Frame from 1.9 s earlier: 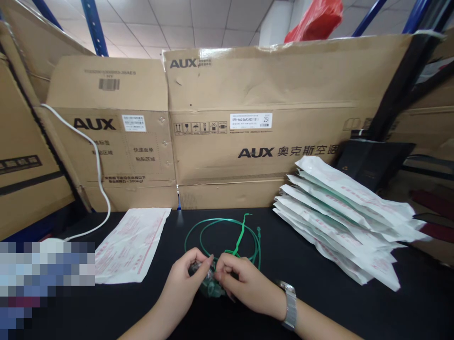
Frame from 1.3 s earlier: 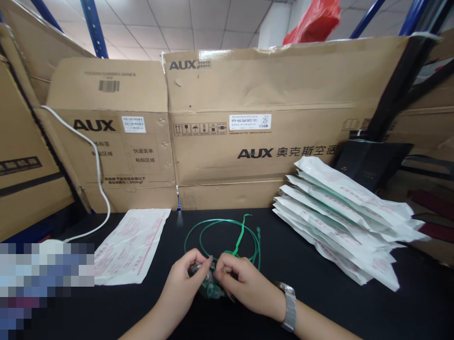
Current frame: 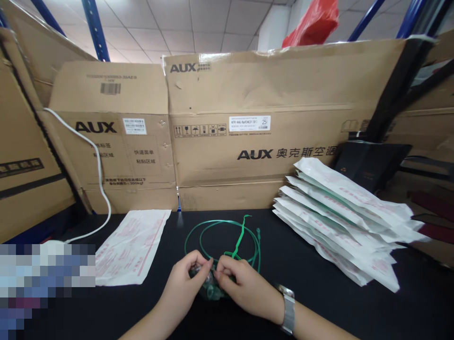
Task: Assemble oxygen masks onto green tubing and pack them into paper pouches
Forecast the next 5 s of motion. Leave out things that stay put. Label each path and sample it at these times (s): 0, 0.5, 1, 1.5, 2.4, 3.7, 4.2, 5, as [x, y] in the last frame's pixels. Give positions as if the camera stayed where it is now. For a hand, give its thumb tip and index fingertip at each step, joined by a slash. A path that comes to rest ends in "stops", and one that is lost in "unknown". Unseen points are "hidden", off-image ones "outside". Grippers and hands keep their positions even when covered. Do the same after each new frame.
clear green oxygen mask: [211, 284] [212, 286] [212, 285] [210, 284] [211, 284] [211, 275] [214, 276] [217, 274]
left hand: [212, 259]/[207, 274] [215, 262]/[211, 277] [215, 260]/[210, 274] [213, 257]/[206, 272] [214, 262]/[211, 278] [208, 253]/[205, 268] [211, 258]/[211, 270] [214, 262]/[219, 270]
right hand: [218, 274]/[220, 283] [222, 274]/[223, 285] [223, 270]/[224, 280] [218, 273]/[221, 284] [220, 275]/[222, 284] [220, 258]/[220, 264] [218, 262]/[218, 256] [218, 257]/[216, 258]

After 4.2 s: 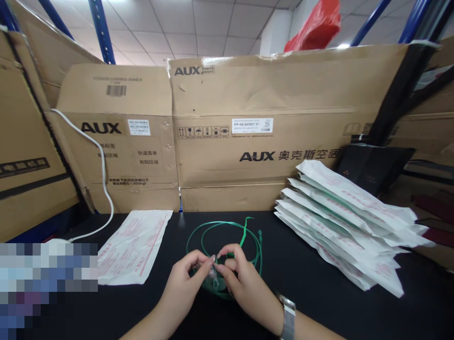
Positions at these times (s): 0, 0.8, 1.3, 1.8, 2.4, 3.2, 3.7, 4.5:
clear green oxygen mask: [216, 278] [220, 275] [219, 277] [221, 278] [226, 281] [189, 232] [137, 208] [179, 221]
green elastic strap: [242, 244] [243, 245] [243, 245] [243, 240] [244, 238] [220, 242] [194, 217] [231, 224]
left hand: [213, 259]/[213, 271] [216, 263]/[221, 271] [216, 259]/[217, 275] [222, 277]/[222, 277] [224, 282]/[221, 295] [184, 229]/[186, 231] [135, 214]/[132, 212] [173, 225]/[171, 221]
right hand: [220, 264]/[220, 257] [220, 259]/[218, 259] [219, 263]/[219, 265] [220, 264]/[222, 269] [219, 264]/[226, 268] [220, 254]/[219, 239] [236, 234]/[233, 240] [274, 206]/[275, 215]

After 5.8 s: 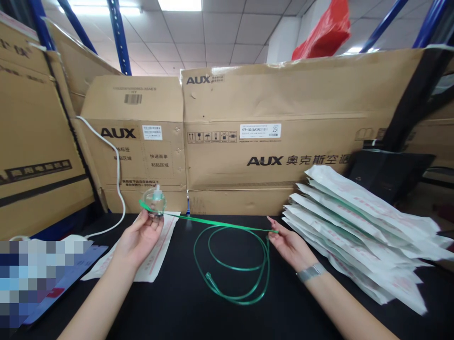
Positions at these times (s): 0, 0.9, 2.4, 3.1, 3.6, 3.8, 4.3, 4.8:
clear green oxygen mask: [153, 203] [222, 254] [217, 269] [216, 281] [216, 286] stops
green elastic strap: [213, 223] [215, 317] [218, 305] [220, 316] [218, 320] stops
left hand: [148, 213]/[145, 207] [211, 254]/[211, 254] [215, 258]/[218, 253] [222, 257]/[213, 269] [222, 260]/[217, 278] stops
right hand: [271, 225]/[272, 217] [233, 258]/[226, 252] [239, 241]/[233, 239] [226, 270]/[230, 282] [230, 275]/[230, 284] stops

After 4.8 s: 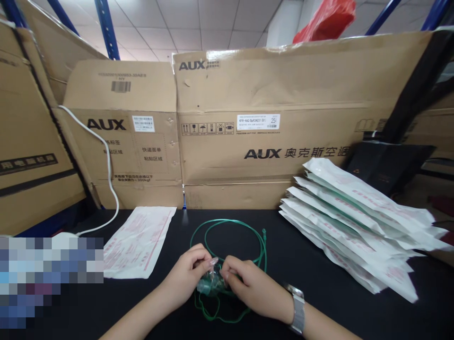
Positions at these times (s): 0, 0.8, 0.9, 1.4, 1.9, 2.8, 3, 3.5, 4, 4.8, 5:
clear green oxygen mask: [212, 281] [215, 280] [215, 279] [215, 280] [223, 300] [222, 284] [219, 274] [219, 250] [205, 249] [201, 255] [198, 254]
green elastic strap: [215, 315] [217, 315] [217, 315] [217, 315] [228, 325] [227, 321] [221, 311] [219, 293] [211, 290] [198, 268] [194, 266]
left hand: [217, 258]/[211, 273] [215, 254]/[212, 270] [215, 253]/[211, 269] [217, 255]/[213, 272] [225, 267]/[218, 288] [220, 259]/[217, 276] [216, 252]/[216, 267] [210, 242]/[216, 251] [206, 242]/[207, 240] [206, 243]/[208, 235] [204, 245]/[206, 237]
right hand: [225, 271]/[226, 281] [224, 255]/[229, 265] [222, 263]/[228, 268] [224, 263]/[229, 273] [220, 265]/[229, 281] [235, 238]/[242, 255] [227, 249]/[227, 258] [227, 254]/[229, 267] [250, 226]/[246, 224] [259, 233]/[261, 233] [256, 228]/[255, 229]

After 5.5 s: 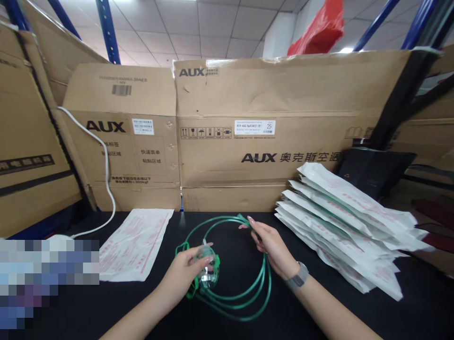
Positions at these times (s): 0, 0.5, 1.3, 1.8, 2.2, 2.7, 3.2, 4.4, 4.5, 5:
clear green oxygen mask: [206, 267] [185, 244] [202, 268] [203, 273] [204, 276] [205, 278] [209, 283] [179, 262] [179, 262] [172, 251]
coiled green tubing: [230, 266] [238, 270] [250, 298] [248, 299] [247, 302] [247, 303] [247, 301] [223, 259] [223, 259] [215, 252]
green elastic strap: [192, 282] [187, 258] [197, 271] [198, 277] [199, 282] [200, 285] [208, 294] [194, 260] [193, 259] [183, 256]
left hand: [215, 256]/[216, 248] [187, 234]/[191, 230] [216, 266]/[216, 256] [209, 270]/[218, 266] [206, 272]/[215, 276] [209, 274]/[212, 276] [221, 288]/[215, 285] [187, 233]/[191, 228] [186, 233]/[191, 228] [173, 229]/[177, 226]
right hand: [250, 219]/[242, 227] [257, 222]/[254, 226] [229, 252]/[227, 258] [227, 254]/[226, 259] [226, 260]/[227, 270] [227, 263]/[228, 275] [225, 255]/[225, 264] [245, 232]/[241, 233] [244, 230]/[240, 233] [244, 227]/[235, 239]

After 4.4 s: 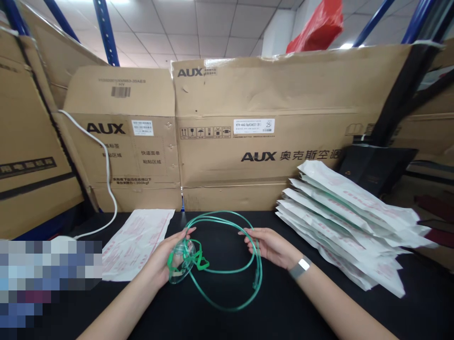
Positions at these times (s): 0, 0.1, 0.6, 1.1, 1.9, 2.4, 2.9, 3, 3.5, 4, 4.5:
clear green oxygen mask: [181, 262] [180, 261] [173, 251] [170, 282] [181, 283] [190, 304] [191, 310] [189, 309] [185, 299] [180, 305] [180, 287]
coiled green tubing: [224, 258] [224, 258] [216, 251] [227, 259] [227, 263] [230, 261] [230, 262] [228, 262] [224, 257] [225, 256] [219, 248]
green elastic strap: [195, 259] [195, 259] [184, 255] [192, 275] [193, 266] [204, 274] [207, 267] [206, 267] [201, 255] [196, 274] [188, 261]
left hand: [188, 233]/[192, 227] [187, 232]/[192, 227] [174, 229]/[178, 226] [189, 229]/[190, 244] [186, 236]/[190, 229] [195, 236]/[203, 237] [195, 235]/[201, 242] [194, 236]/[196, 242] [185, 233]/[189, 230] [188, 232]/[191, 239] [177, 228]/[179, 232]
right hand: [246, 231]/[242, 232] [245, 229]/[241, 232] [244, 226]/[236, 238] [250, 223]/[243, 228] [250, 228]/[250, 233] [258, 228]/[260, 231] [257, 229]/[259, 232] [253, 228]/[254, 233] [246, 227]/[243, 233] [248, 224]/[246, 231] [251, 221]/[251, 232]

